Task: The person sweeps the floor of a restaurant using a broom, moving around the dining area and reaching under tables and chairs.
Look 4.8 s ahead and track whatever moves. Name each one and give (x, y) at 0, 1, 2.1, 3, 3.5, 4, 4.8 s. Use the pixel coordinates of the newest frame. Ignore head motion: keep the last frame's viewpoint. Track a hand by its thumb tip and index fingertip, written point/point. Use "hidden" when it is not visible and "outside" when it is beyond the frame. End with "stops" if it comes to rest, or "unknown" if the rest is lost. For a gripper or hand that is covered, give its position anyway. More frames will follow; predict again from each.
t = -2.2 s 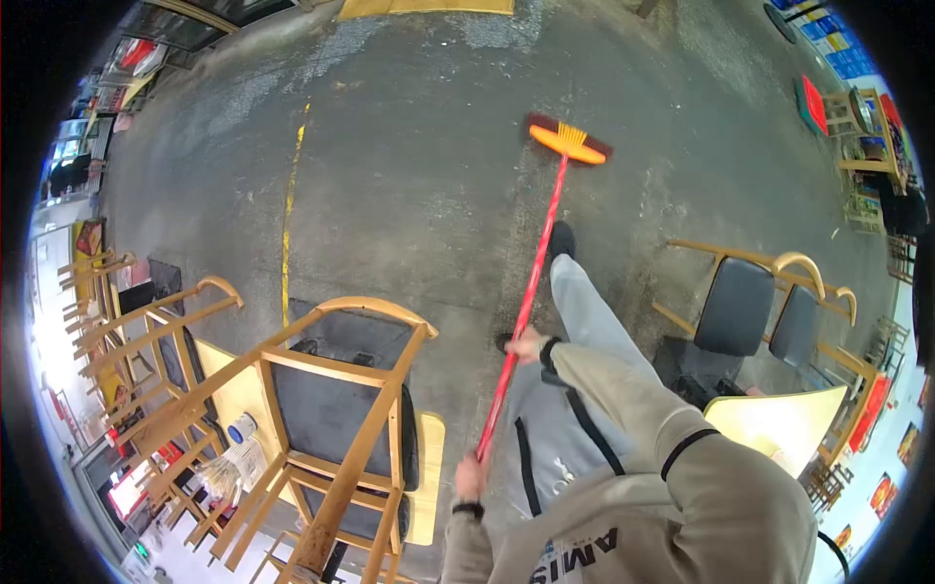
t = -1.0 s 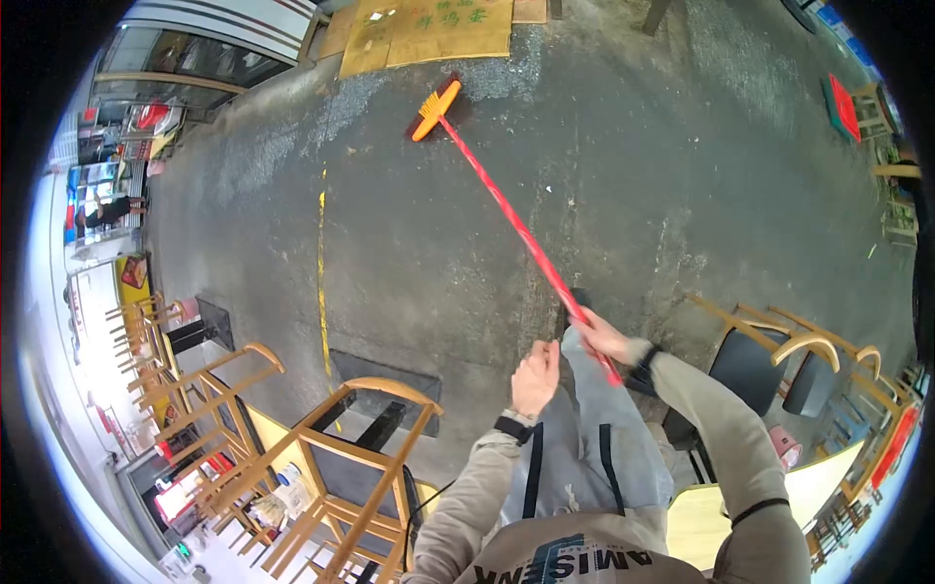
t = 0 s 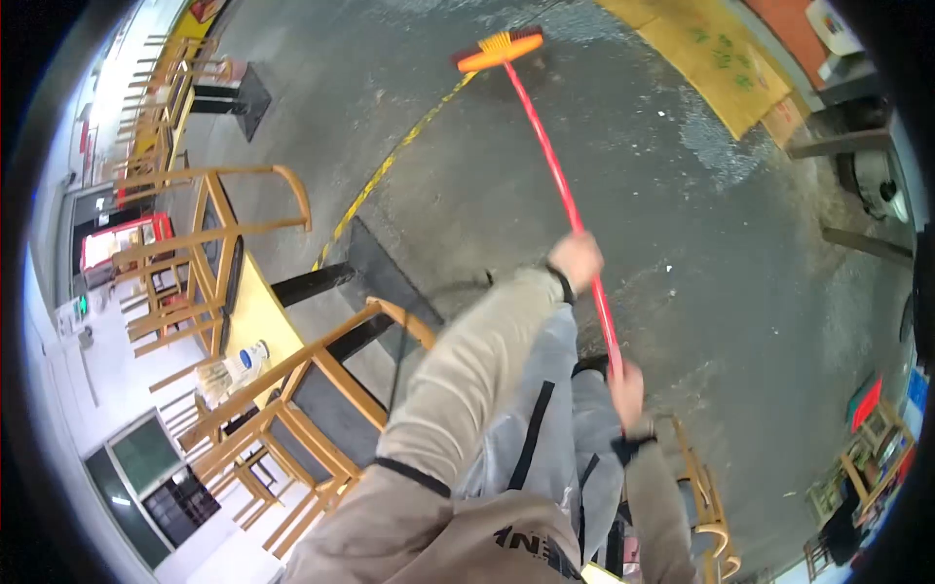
orange broom with red handle: (560, 182) (673, 357) (447, 181) (559, 291) (416, 203) (570, 347) (426, 237)
left hand: (592, 266)/(587, 265) (697, 487)/(689, 477) (483, 225)/(482, 208) (602, 393)/(599, 393) (436, 218)/(434, 210) (646, 467)/(634, 459) (453, 259)/(450, 249)
right hand: (613, 360)/(614, 371) (693, 546)/(692, 554) (530, 285)/(535, 298) (625, 491)/(633, 506) (480, 281)/(495, 289) (681, 535)/(679, 552) (489, 314)/(501, 336)

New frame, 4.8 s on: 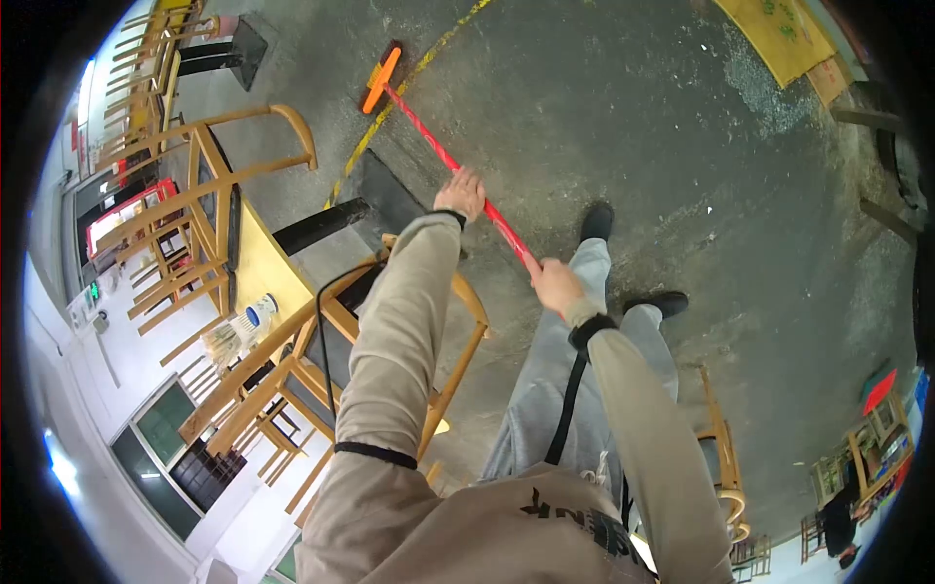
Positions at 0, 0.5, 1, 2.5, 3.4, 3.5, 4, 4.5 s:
orange broom with red handle: (449, 164) (561, 275) (690, 380) (607, 452) (563, 426) (543, 424) (468, 440) (512, 425)
left hand: (480, 188)/(477, 177) (632, 319)/(619, 292) (746, 505)/(745, 488) (574, 509)/(576, 501) (518, 453)/(514, 442) (493, 453)/(489, 445) (400, 507)/(398, 504) (425, 505)/(420, 500)
right hand: (528, 254)/(540, 279) (682, 376)/(689, 387) (768, 544)/(757, 561) (542, 556)/(533, 559) (514, 465)/(501, 461) (502, 456)/(492, 452) (457, 438)/(452, 436) (479, 442)/(484, 438)

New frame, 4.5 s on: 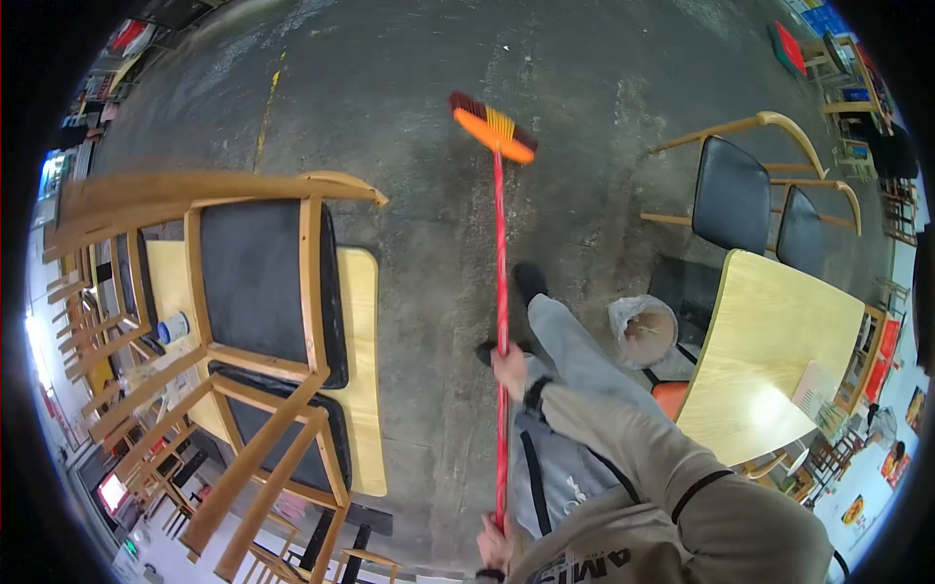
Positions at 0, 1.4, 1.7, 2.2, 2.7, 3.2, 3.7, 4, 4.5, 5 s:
orange broom with red handle: (501, 285) (466, 442) (468, 451) (546, 319) (583, 325) (501, 438) (485, 481) (483, 423) (475, 309) (464, 410)
left hand: (507, 516)/(497, 515) (444, 578)/(442, 580) outside (512, 463)/(503, 463) (543, 452)/(530, 450) (464, 530)/(456, 530) outside (493, 554)/(493, 558) (506, 419)/(504, 426) (477, 510)/(474, 512)
right hand: (492, 351)/(499, 349) (453, 477)/(458, 474) (458, 503)/(462, 501) (532, 325)/(537, 318) (566, 335)/(571, 329) (489, 435)/(501, 426) (477, 517)/(480, 520) (482, 465)/(485, 461) (480, 320)/(489, 307) (462, 454)/(473, 439)

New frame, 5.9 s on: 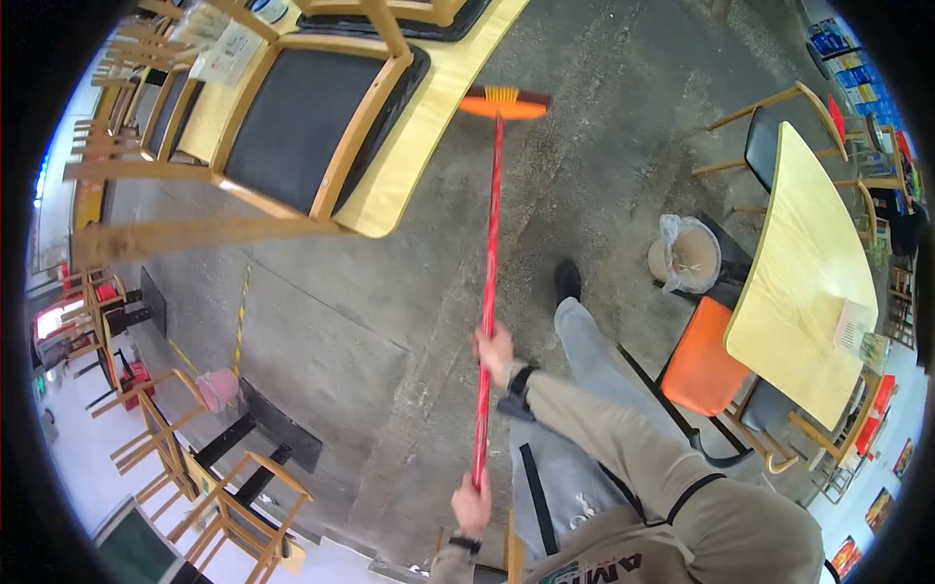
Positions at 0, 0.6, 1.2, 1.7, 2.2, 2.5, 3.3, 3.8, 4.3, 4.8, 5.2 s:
orange broom with red handle: (492, 255) (565, 108) (529, 136) (538, 191) (557, 359) (546, 379) (609, 235) (504, 443) (510, 405) (587, 280) (561, 406)
left hand: (485, 472)/(479, 483) (583, 219)/(573, 232) (476, 295)/(472, 302) (472, 320)/(462, 333) (552, 413)/(536, 403) (532, 460)/(527, 455) (568, 287)/(579, 273) (444, 527)/(447, 522) (441, 496)/(437, 493) (567, 296)/(576, 284) (533, 452)/(541, 443)
right hand: (477, 330)/(478, 327) (576, 180)/(562, 194) (536, 242)/(528, 246) (548, 349)/(536, 357) (567, 548)/(559, 556) (539, 574)/(527, 577) (547, 338)/(528, 343) (425, 567)/(407, 571) (407, 555)/(391, 555) (520, 352)/(499, 356) (503, 501)/(488, 505)

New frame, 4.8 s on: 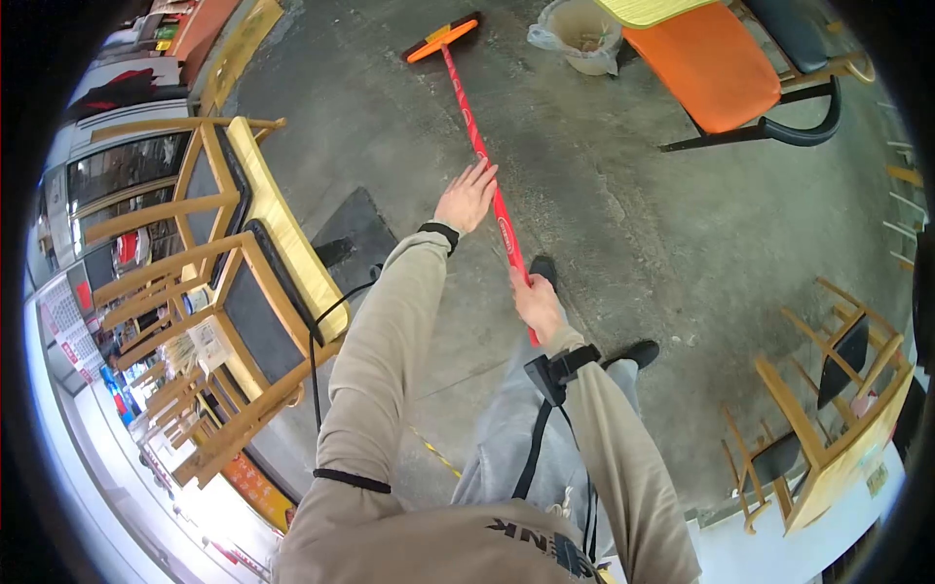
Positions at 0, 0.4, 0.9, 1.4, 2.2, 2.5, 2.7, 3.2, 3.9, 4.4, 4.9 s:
orange broom with red handle: (484, 161) (621, 259) (691, 402) (573, 328) (692, 390) (675, 413) (603, 431) (449, 474) (620, 391) (519, 393) (350, 433)
left hand: (493, 188)/(492, 172) (653, 323)/(652, 308) (729, 494)/(717, 489) (626, 347)/(610, 333) (746, 448)/(734, 445) (720, 461)/(710, 456) (664, 454)/(655, 451) (507, 489)/(494, 476) (722, 441)/(713, 438) (626, 440)/(620, 438) (385, 437)/(381, 430)
right hand: (511, 268)/(516, 287) (683, 393)/(676, 410) (739, 564)/(735, 573) (681, 395)/(685, 387) (763, 519)/(764, 525) (745, 548)/(749, 551) (720, 525)/(729, 526) (529, 482)/(546, 473) (775, 480)/(783, 486) (696, 475)/(706, 482) (395, 453)/(409, 449)

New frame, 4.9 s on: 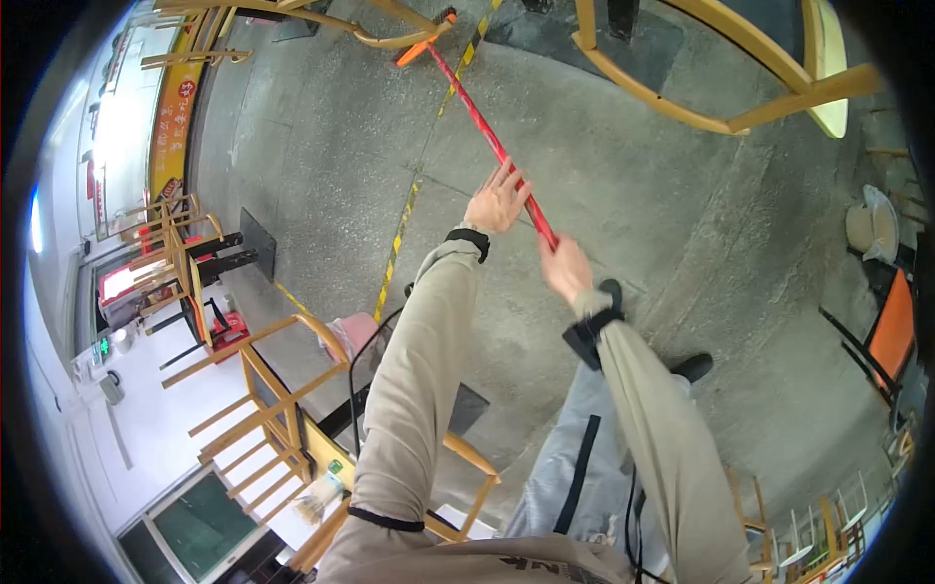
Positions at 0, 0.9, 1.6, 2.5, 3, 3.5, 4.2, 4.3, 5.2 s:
orange broom with red handle: (486, 131) (644, 350) (474, 231) (745, 440) (777, 403) (733, 426) (600, 499) (599, 497) (780, 376)
left hand: (525, 194)/(521, 181) (675, 461)/(665, 456) (511, 258)/(509, 241) (757, 528)/(751, 520) (780, 484)/(774, 477) (709, 484)/(706, 481) outside outside (704, 490)/(695, 484)
right hand: (542, 234)/(549, 249) outside (541, 320)/(556, 329) outside (762, 562)/(755, 572) (692, 505)/(677, 509) (584, 505)/(583, 510) (578, 517)/(578, 523) (764, 354)/(769, 349)

